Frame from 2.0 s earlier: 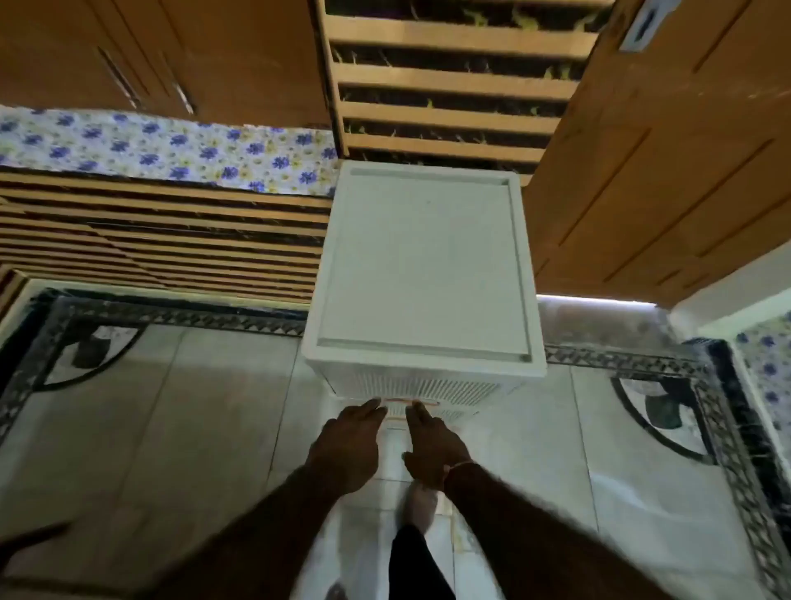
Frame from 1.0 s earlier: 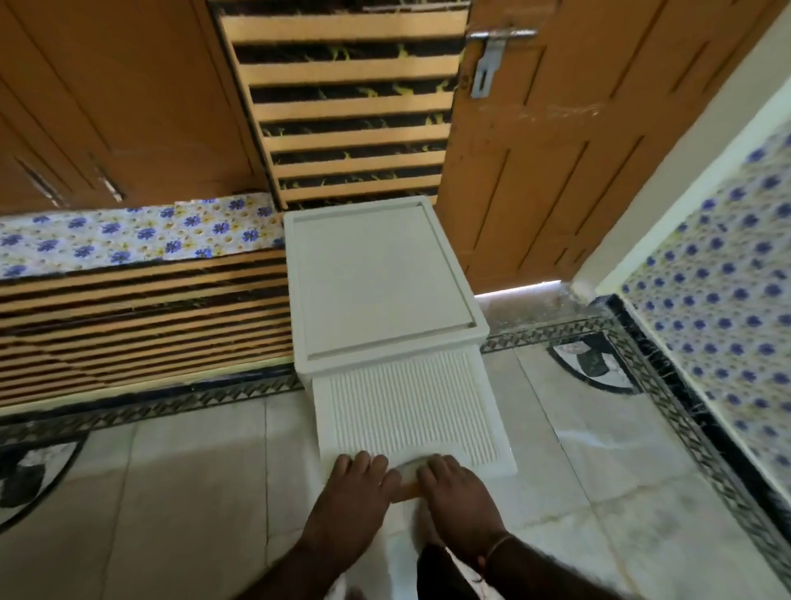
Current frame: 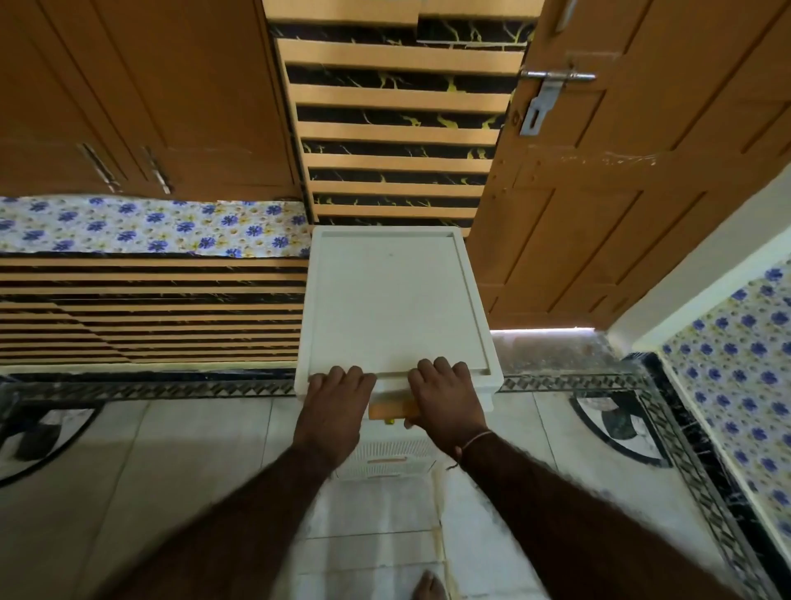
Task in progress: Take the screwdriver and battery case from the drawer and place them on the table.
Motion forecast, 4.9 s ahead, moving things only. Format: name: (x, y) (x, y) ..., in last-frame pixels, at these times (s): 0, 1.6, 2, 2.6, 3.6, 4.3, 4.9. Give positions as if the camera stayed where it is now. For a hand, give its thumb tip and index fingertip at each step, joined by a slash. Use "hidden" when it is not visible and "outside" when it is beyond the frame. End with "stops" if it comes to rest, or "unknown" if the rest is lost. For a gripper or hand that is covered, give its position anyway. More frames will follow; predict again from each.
yellow screwdriver: hidden hidden hidden (378, 406) (371, 362) (377, 319) (376, 332)
small blue battery case: hidden hidden hidden (404, 382) (416, 378) (417, 333) (418, 334)

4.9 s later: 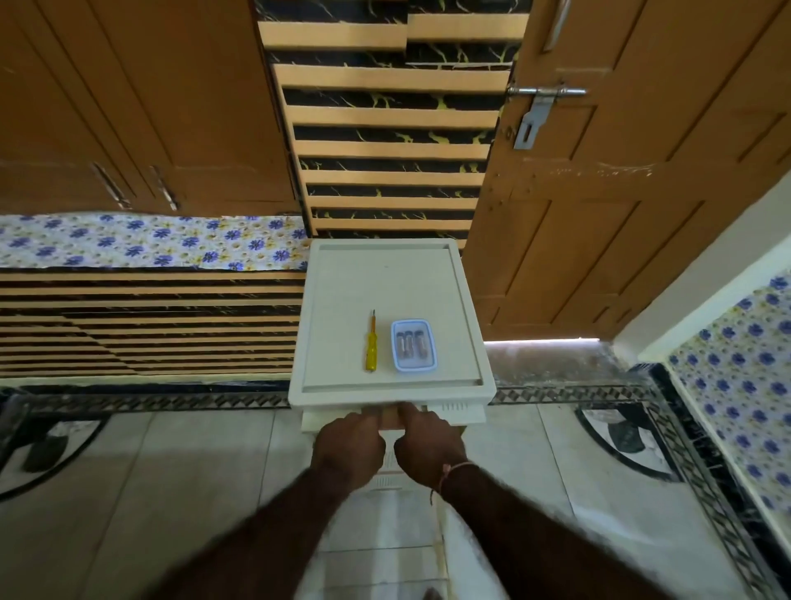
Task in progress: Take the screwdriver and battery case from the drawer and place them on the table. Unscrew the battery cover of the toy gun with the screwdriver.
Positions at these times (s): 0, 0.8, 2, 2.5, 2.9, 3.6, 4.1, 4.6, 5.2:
white ribbed drawer front with orange handle: (391, 414) (401, 464) (400, 428) (393, 416) (393, 416) (393, 416) hidden hidden hidden
yellow screwdriver: (372, 344) (372, 344) (372, 344) (372, 344) (373, 330) (325, 340) outside outside outside
small blue battery case: (413, 345) (413, 345) (413, 345) (413, 345) (412, 348) (366, 334) (58, 431) outside outside
left hand: (376, 432)/(377, 419) (380, 554)/(370, 557) (380, 484)/(377, 433) (390, 445)/(390, 439) (378, 341)/(362, 326) (333, 356)/(323, 347) outside outside outside
right hand: (406, 436)/(401, 412) (409, 528)/(412, 515) (429, 484)/(420, 440) (402, 454)/(395, 446) (420, 338)/(439, 334) (373, 327)/(383, 342) (44, 428)/(65, 431) outside outside

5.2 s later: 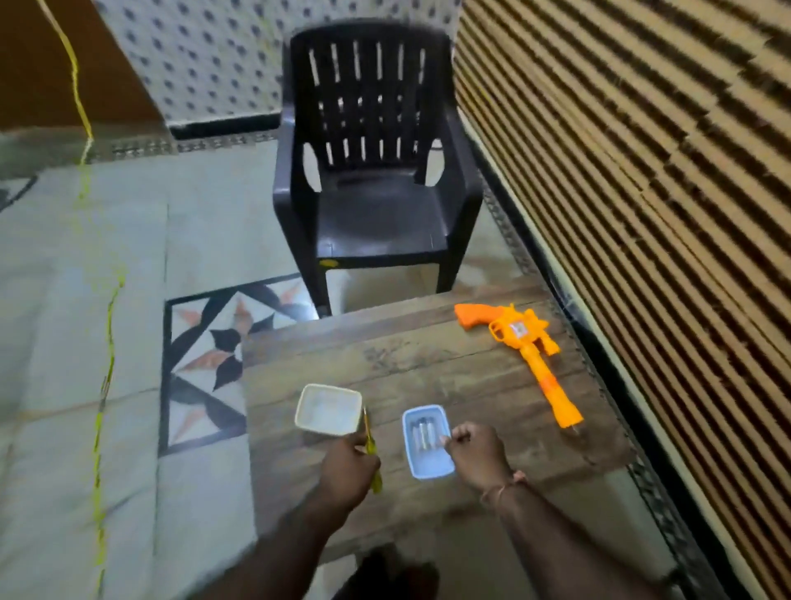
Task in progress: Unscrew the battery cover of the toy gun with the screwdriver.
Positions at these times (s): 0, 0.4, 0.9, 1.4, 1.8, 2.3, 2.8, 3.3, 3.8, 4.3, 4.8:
yellow screwdriver: (371, 450) (384, 435) (392, 421) stops
small blue battery case: (428, 442) (434, 433) (423, 417) (416, 413) stops
left hand: (374, 465)/(378, 455) (387, 443)/(382, 431) (397, 428)/(388, 422) (388, 424)/(378, 421) (358, 407)/(356, 404) (342, 403)/(346, 392) (252, 379)/(258, 364) (144, 314)/(162, 304) (201, 186)/(217, 183) (314, 132)/(329, 137) (357, 214)/(375, 231)
right hand: (440, 442)/(452, 449) (450, 433)/(448, 432) (437, 414)/(437, 411) (434, 412)/(441, 406) (432, 396)/(441, 385) (429, 389)/(438, 374) (385, 380)/(400, 373) (274, 348)/(289, 343) (314, 235)/(332, 233) (347, 193)/(360, 204) (306, 266)/(330, 298)

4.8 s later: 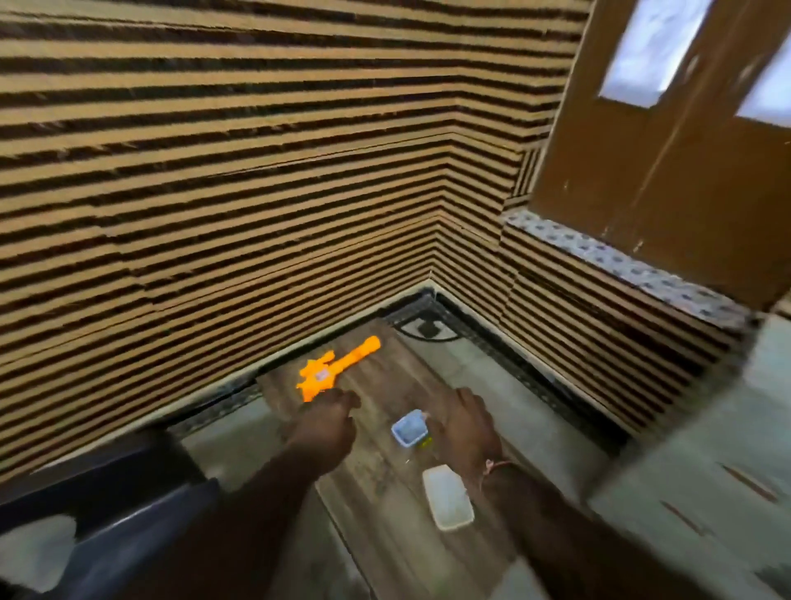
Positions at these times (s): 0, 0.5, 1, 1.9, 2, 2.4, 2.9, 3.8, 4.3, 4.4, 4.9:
orange toy gun: (328, 370) (328, 370) (328, 370) (328, 370) (328, 370) (328, 370) (328, 370) (328, 374) (334, 373) (341, 371) (356, 382)
left hand: (347, 421)/(356, 403) (406, 397)/(407, 400) (408, 365)/(405, 375) (395, 401)/(402, 401) (393, 403)/(400, 403) (374, 403)/(381, 400) (306, 380)/(313, 377) (313, 375)/(312, 373) (306, 366)/(308, 372) (305, 369)/(303, 381) (336, 389)/(351, 390)
right hand: (428, 414)/(437, 397) (486, 427)/(490, 443) (471, 408)/(459, 426) (415, 430)/(423, 431) (416, 429)/(426, 430) (394, 436)/(402, 437) (333, 444)/(346, 445) (300, 414)/(328, 403) (307, 406)/(325, 399) (309, 407)/(327, 400) (338, 422)/(356, 420)

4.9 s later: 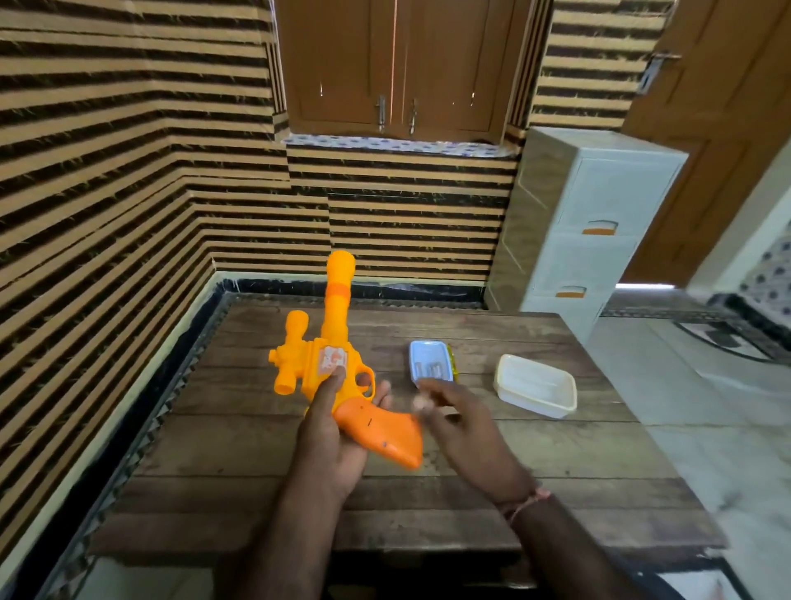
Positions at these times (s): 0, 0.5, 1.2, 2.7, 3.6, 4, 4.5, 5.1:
yellow screwdriver: (454, 361) (453, 355) (451, 367) (389, 455) (367, 463) (365, 461) (358, 450) (347, 449)
orange toy gun: (334, 359) (307, 361) (309, 369) (285, 384) stops
left hand: (354, 365)/(355, 364) (310, 366)/(329, 359) (330, 388)/(333, 364) (335, 426)/(323, 402) (327, 431)/(325, 404) (327, 432)/(320, 402) (319, 431)/(320, 397) (320, 420)/(321, 398)
right hand: (406, 404)/(412, 386) (458, 370)/(461, 358) (436, 366)/(435, 368) (358, 468)/(379, 469) (366, 469)/(363, 462) (355, 450)/(364, 460) (343, 451)/(334, 458) (331, 436)/(327, 432)

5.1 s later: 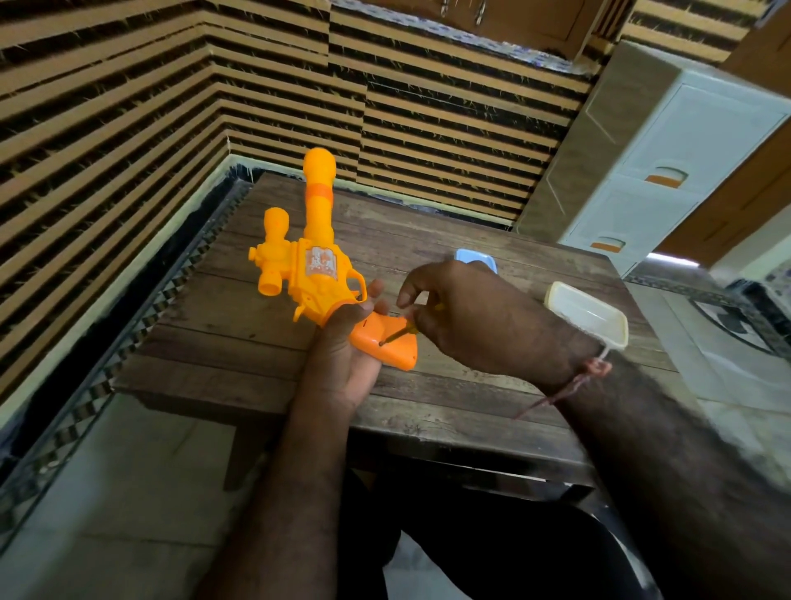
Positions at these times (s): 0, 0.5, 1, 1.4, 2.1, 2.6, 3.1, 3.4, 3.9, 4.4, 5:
yellow screwdriver: (408, 330) (415, 326) (415, 324) (416, 325) (415, 315) (415, 310) (415, 310) (413, 308) (411, 311) (409, 302) (411, 312)
left hand: (377, 296)/(363, 284) (381, 306)/(380, 283) (383, 309)/(380, 283) (384, 307)/(376, 288) (382, 304)/(377, 286) (380, 307)/(374, 285) (380, 309)/(385, 282) (378, 308)/(384, 281) (375, 308)/(379, 283) (378, 307)/(379, 284) (377, 309)/(372, 283)
right hand: (400, 309)/(393, 305) (398, 298)/(402, 298) (399, 305)/(396, 286) (401, 302)/(400, 297) (408, 318)/(399, 300) (406, 312)/(387, 285) (392, 310)/(393, 287) (407, 306)/(389, 280) (402, 309)/(389, 280) (387, 291)/(379, 259) (398, 296)/(384, 272)

